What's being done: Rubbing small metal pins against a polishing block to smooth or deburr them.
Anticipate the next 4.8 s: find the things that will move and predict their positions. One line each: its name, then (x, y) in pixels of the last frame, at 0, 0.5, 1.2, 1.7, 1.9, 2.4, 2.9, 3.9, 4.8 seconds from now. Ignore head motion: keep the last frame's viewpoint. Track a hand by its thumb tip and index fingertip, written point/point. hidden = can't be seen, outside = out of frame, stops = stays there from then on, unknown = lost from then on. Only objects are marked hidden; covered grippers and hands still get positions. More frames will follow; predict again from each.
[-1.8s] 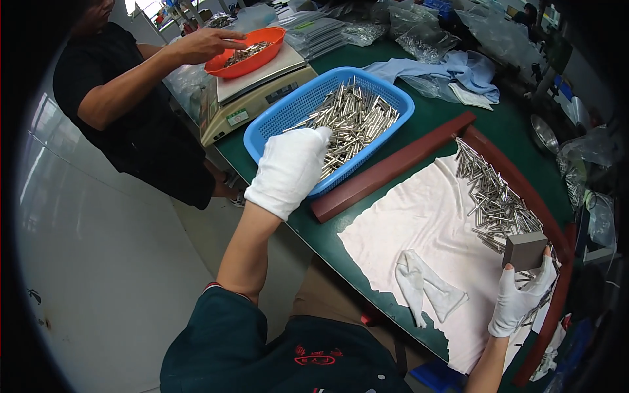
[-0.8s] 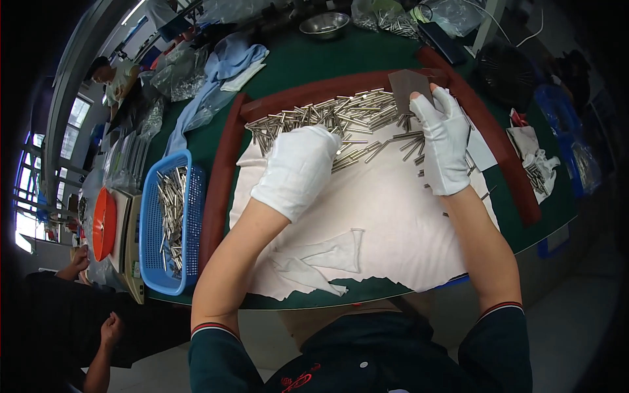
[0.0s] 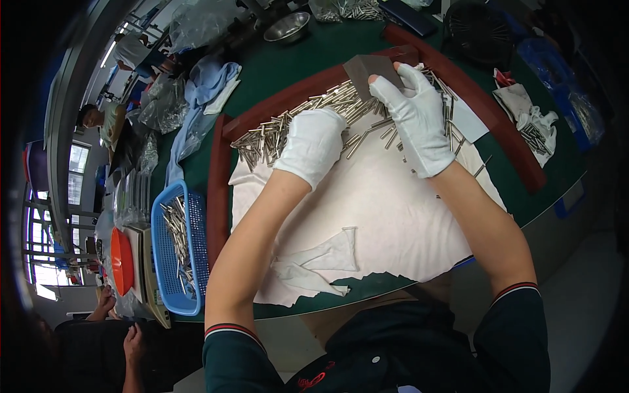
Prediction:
gray polishing block: (371, 76) (361, 93) (338, 133) (321, 161) (319, 167) (310, 169) (324, 159) (326, 152) (308, 170)
small silver metal pin: hidden (292, 176) (280, 187) (296, 186) (298, 189) (302, 201) hidden hidden (310, 206)
left hand: (334, 132)/(333, 130) (283, 167)/(296, 161) (280, 197)/(284, 174) (292, 204)/(296, 171) (294, 208)/(301, 172) (295, 206)/(310, 175) (295, 210)/(314, 169) (299, 205)/(320, 168) (295, 213)/(317, 183)
right hand: (368, 81)/(392, 68) (356, 98)/(380, 78) (344, 161)/(348, 103) (337, 188)/(323, 129) (337, 196)/(317, 137) (332, 195)/(310, 138) (338, 189)/(328, 126) (335, 186)/(334, 120) (326, 200)/(308, 134)

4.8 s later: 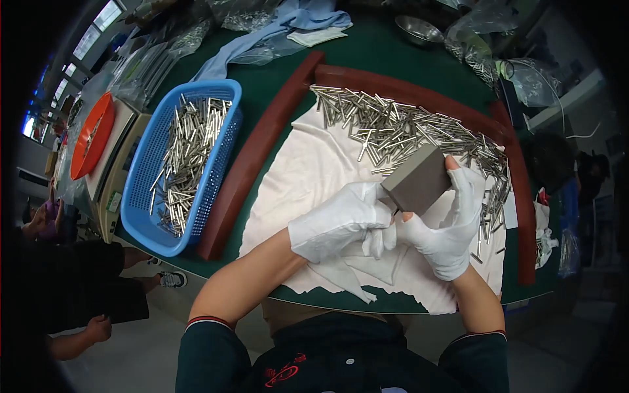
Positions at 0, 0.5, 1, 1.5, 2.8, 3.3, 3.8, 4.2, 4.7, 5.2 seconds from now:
small silver metal pin: (396, 211) (395, 208) (391, 205) (393, 200) (388, 199) (385, 199) (385, 198) (384, 200) (386, 195) (389, 198)
left hand: (387, 212)/(406, 192) (382, 213)/(397, 196) (379, 209)/(397, 191) (377, 209)/(407, 188) (384, 195)/(399, 192) (378, 200)/(395, 189) (377, 197)/(399, 181) (377, 201)/(390, 171) (377, 204)/(396, 177) (376, 203)/(401, 188)

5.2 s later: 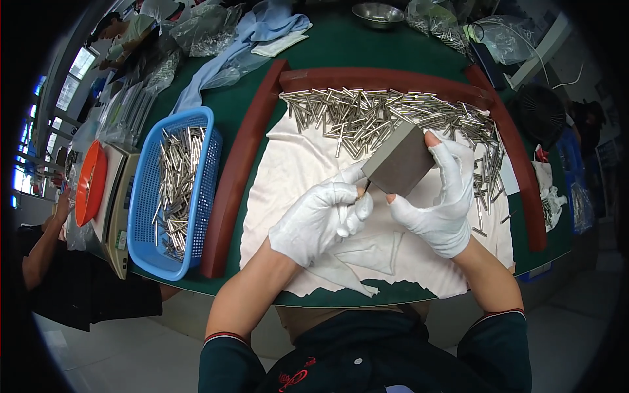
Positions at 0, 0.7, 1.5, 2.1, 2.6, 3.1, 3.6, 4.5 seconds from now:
left hand: (353, 193)/(378, 173) (356, 199)/(382, 175) (358, 193)/(375, 165) (359, 194)/(375, 166) (361, 203)/(378, 169) (363, 205)/(374, 168) (353, 196)/(359, 160) (365, 193)/(372, 166)

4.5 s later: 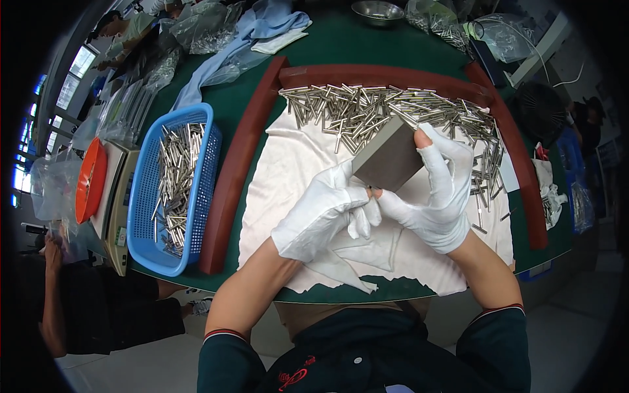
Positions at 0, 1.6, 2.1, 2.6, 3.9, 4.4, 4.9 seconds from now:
gray polishing block: (389, 155) (408, 152) (405, 151) (405, 152) (392, 162) (395, 155) (420, 134)
small silver metal pin: (371, 188) hidden hidden hidden (366, 185) (362, 178) (358, 170)
left hand: (365, 190)/(372, 163) (365, 184)/(379, 150) (367, 185)/(380, 149) (365, 187)/(379, 151) (361, 191)/(371, 162) (359, 189)/(365, 154) (349, 183)/(361, 150)
right hand: (386, 191)/(415, 131) (417, 180)/(427, 126) (409, 181)/(425, 124) (405, 182)/(422, 125) (394, 195)/(411, 130) (394, 186)/(422, 128) (418, 147)/(434, 117)

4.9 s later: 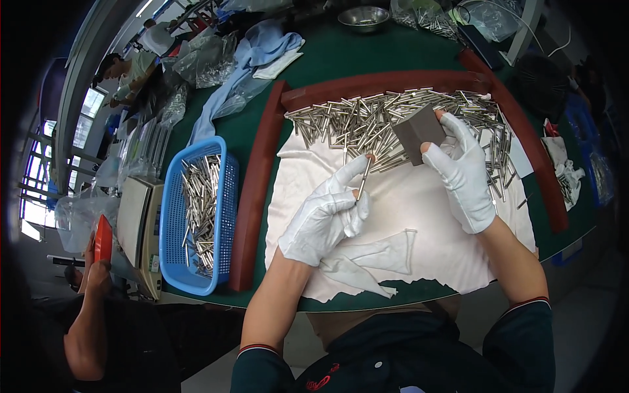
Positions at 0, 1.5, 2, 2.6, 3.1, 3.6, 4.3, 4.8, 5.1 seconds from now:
gray polishing block: (420, 134) (418, 134) (434, 121) (469, 84) (477, 83) (468, 87) (448, 105) (448, 114) (452, 110)
small silver metal pin: (364, 179) (292, 148) (183, 215) hidden hidden hidden hidden hidden hidden
left hand: (355, 193)/(365, 160) (280, 175)/(286, 166) (173, 219)/(175, 213) (233, 156)/(239, 136) (394, 134)/(395, 128) (402, 124)/(401, 120) (341, 181)/(340, 163) (335, 184)/(330, 166) (337, 187)/(332, 168)
right hand: (418, 147)/(431, 114) (420, 165)/(434, 108) (459, 122)/(436, 116) (498, 92)/(467, 82) (504, 89)/(470, 82) (495, 92)/(464, 87) (477, 104)/(453, 102) (476, 110)/(444, 106) (480, 107)/(449, 102)

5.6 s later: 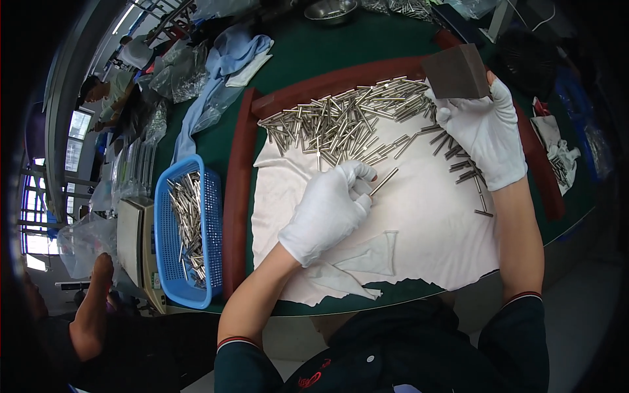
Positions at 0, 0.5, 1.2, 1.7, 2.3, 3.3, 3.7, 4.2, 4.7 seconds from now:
gray polishing block: (455, 73) (447, 76) (441, 81) (441, 80) (394, 127) (368, 159) (364, 163) (374, 148) (362, 165)
small silver metal pin: (383, 182) (423, 170) stops
small silver metal pin: hidden hidden hidden (393, 159) (347, 175) (340, 186) (341, 202) (339, 187) (339, 198)
left hand: (360, 197)/(364, 183) (381, 152)/(379, 145) (390, 144)/(386, 141) (386, 180)/(394, 166) (348, 194)/(351, 181) (330, 210)/(341, 164) (329, 206)/(346, 170) stops
right hand: (489, 77)/(455, 67) (482, 77)/(441, 77) (471, 82)/(441, 77) (473, 81)/(442, 80) (398, 147)/(408, 98) (382, 192)/(377, 124) (380, 193)/(373, 127) (385, 180)/(386, 114) (379, 198)/(367, 132)

